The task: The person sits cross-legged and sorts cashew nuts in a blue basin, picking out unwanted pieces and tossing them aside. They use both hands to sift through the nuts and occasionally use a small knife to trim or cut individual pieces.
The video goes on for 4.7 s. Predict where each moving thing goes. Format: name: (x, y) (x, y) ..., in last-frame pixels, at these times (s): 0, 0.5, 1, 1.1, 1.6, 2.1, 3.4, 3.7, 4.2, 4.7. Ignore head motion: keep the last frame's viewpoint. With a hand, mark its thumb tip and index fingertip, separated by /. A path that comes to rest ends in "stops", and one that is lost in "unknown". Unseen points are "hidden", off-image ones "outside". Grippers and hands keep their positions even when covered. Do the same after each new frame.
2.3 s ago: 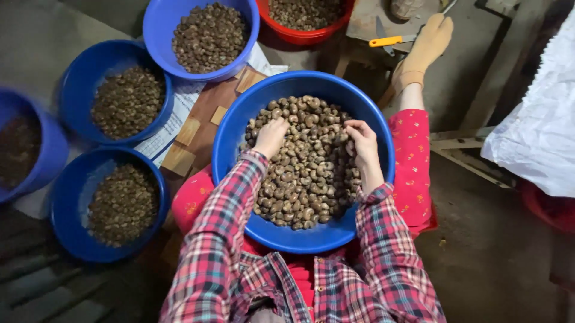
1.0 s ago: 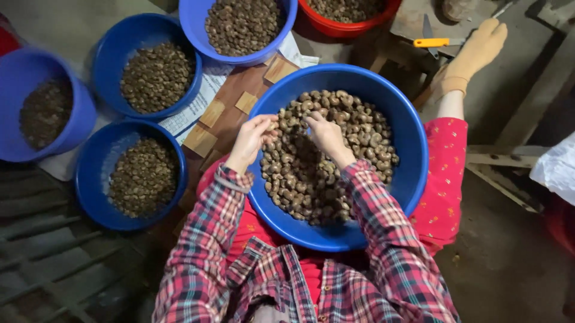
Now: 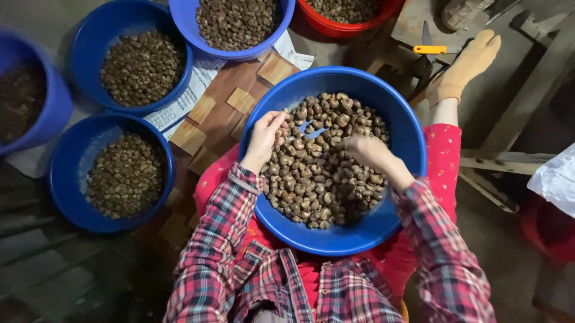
handful of cashew nuts: hidden hidden hidden hidden hidden hidden hidden (362, 167) (360, 160) (345, 175)
left hand: (282, 114)/(287, 116) (291, 124)/(292, 119) (293, 126)/(294, 119) (293, 127)/(293, 119) (290, 121)/(291, 115) (291, 118)/(291, 113) (307, 127)/(306, 119) (300, 130)/(301, 120) (306, 138)/(306, 118) (353, 162)/(361, 146)
right hand: (349, 152)/(345, 147) (308, 155)/(296, 141) (334, 97)/(326, 88) (324, 107)/(323, 99) (330, 177)/(325, 170) (315, 121)/(309, 113) (341, 130)/(343, 132) (367, 141)/(362, 155) (371, 142)/(354, 139) (362, 148)/(340, 149)

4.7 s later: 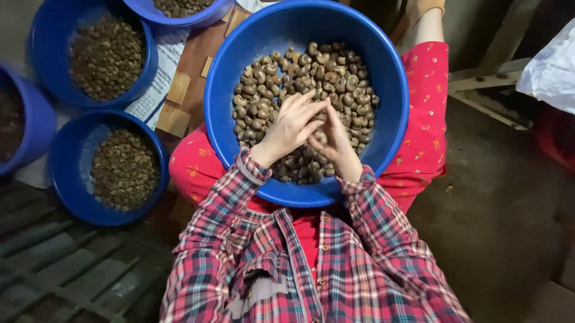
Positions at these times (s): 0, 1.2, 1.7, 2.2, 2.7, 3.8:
handful of cashew nuts: (321, 136) hidden (372, 118) (368, 113) (365, 108) hidden
few cashew nuts: hidden hidden hidden hidden (286, 100) (271, 96)
left hand: (322, 121)/(327, 102) (302, 135)/(310, 133) (294, 122)/(296, 119) (301, 130)/(305, 127) (287, 87)/(292, 88) (260, 82)/(268, 86)
right hand: (331, 104)/(311, 110) (351, 152)/(354, 142) (367, 110)/(366, 107) (345, 153)/(347, 145) (363, 87)/(364, 88) (291, 115)/(288, 112)

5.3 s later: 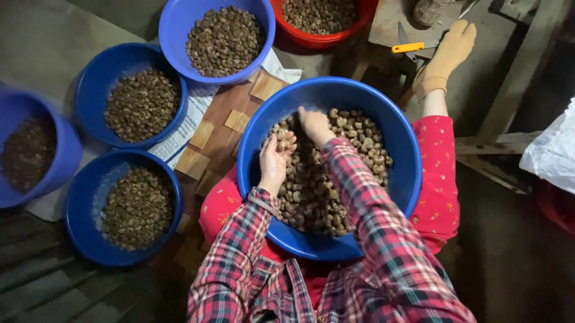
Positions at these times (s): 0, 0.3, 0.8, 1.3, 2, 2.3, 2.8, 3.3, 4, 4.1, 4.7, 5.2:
few cashew nuts: (283, 141) (289, 140) (286, 144) (299, 144) (305, 144) hidden hidden hidden hidden hidden hidden hidden
left hand: (273, 134)/(280, 135) (278, 132)/(285, 134) (275, 136)/(280, 138) (292, 139)/(296, 132) (312, 151)/(301, 132) (311, 183)/(320, 169) (319, 167)/(317, 158) (299, 142)/(299, 133) (302, 146)/(300, 134) (302, 146)/(299, 133) (300, 144)/(298, 134) (320, 154)/(319, 144)
right hand: (300, 111)/(305, 114) (363, 106)/(351, 103) (309, 114)/(308, 116) (530, 214)/(520, 216) (411, 166)/(413, 159) (345, 149)/(345, 146) (344, 141)/(346, 140) (318, 169)/(313, 166) (356, 144)/(364, 129) (346, 152)/(344, 146) (320, 177)/(318, 173) (347, 149)/(339, 149)

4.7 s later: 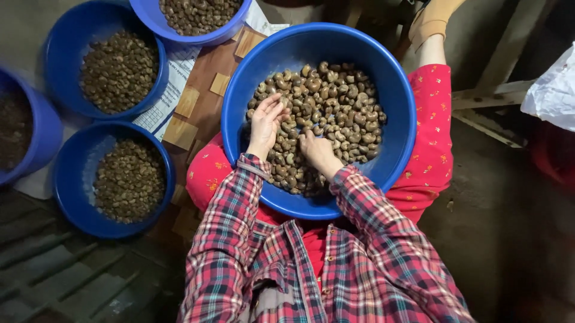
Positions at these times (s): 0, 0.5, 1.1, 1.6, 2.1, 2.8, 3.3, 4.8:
handful of cashew nuts: hidden hidden (371, 111) (371, 108) (370, 106) (388, 115) (400, 122) hidden
left hand: (281, 104)/(279, 94) (302, 113)/(301, 103) (324, 148)/(331, 142) (313, 144)/(313, 138) (296, 117)/(300, 104) (304, 122)/(305, 110) (331, 150)/(346, 144) (313, 172)/(319, 164)
right hand: (307, 141)/(306, 137) (330, 106)/(322, 108) (385, 87)/(370, 95) (331, 120)/(332, 122) (379, 92)/(370, 84) (332, 125)/(333, 124) (422, 104)/(403, 104) (338, 112)/(347, 105)

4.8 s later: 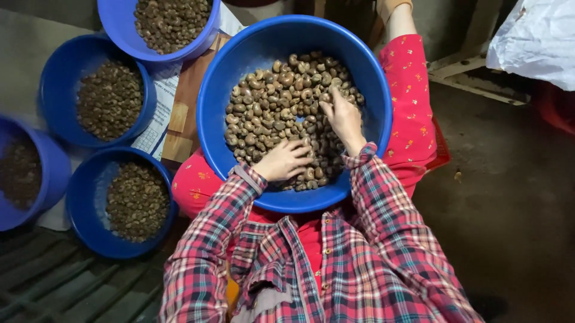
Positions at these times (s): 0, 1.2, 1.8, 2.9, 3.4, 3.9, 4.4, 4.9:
handful of cashew nuts: hidden hidden hidden (360, 97) (352, 98) (344, 99) (336, 100) (331, 101)
left hand: (307, 168)/(312, 159) (288, 120)/(292, 117) (304, 167)/(308, 163) (284, 119)/(287, 116) (260, 104)/(270, 96) (253, 104)/(252, 90) (289, 106)/(292, 94) (300, 108)/(301, 108)
right hand: (320, 104)/(329, 95) (344, 131)/(345, 133) (322, 109)/(323, 108) (369, 79)/(365, 78) (323, 106)/(325, 98) (304, 140)/(304, 136) (339, 82)/(332, 78) (310, 112)/(303, 103)

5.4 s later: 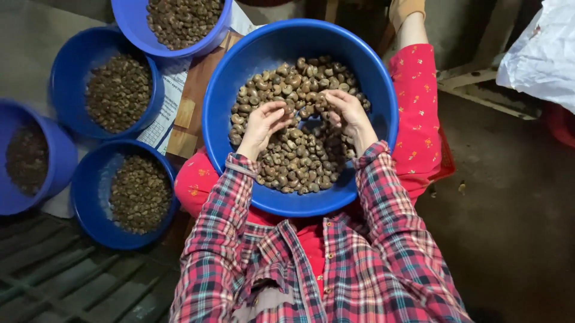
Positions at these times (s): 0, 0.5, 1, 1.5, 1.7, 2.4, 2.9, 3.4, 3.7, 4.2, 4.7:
handful of cashew nuts: (332, 109) (320, 106) (334, 99) (303, 126) (304, 128) hidden hidden (352, 112) (349, 108) (344, 104) hidden
left hand: (282, 112)/(282, 103) (293, 108)/(291, 97) (299, 119)/(299, 109) (293, 121)/(290, 109) (304, 112)/(301, 108) (314, 118)/(314, 120) (297, 96)/(299, 93) (315, 103)/(315, 104) (309, 103)/(303, 104) (289, 93)/(291, 97) (311, 113)/(311, 113)
right hand: (328, 94)/(324, 92) (343, 82)/(312, 89) (365, 81)/(330, 74) (306, 93)/(290, 109) (302, 98)/(292, 105) (349, 105)/(349, 96) (327, 99)/(333, 95) (348, 86)/(349, 85) (317, 116)/(316, 114) (347, 79)/(346, 83) (323, 102)/(323, 101)

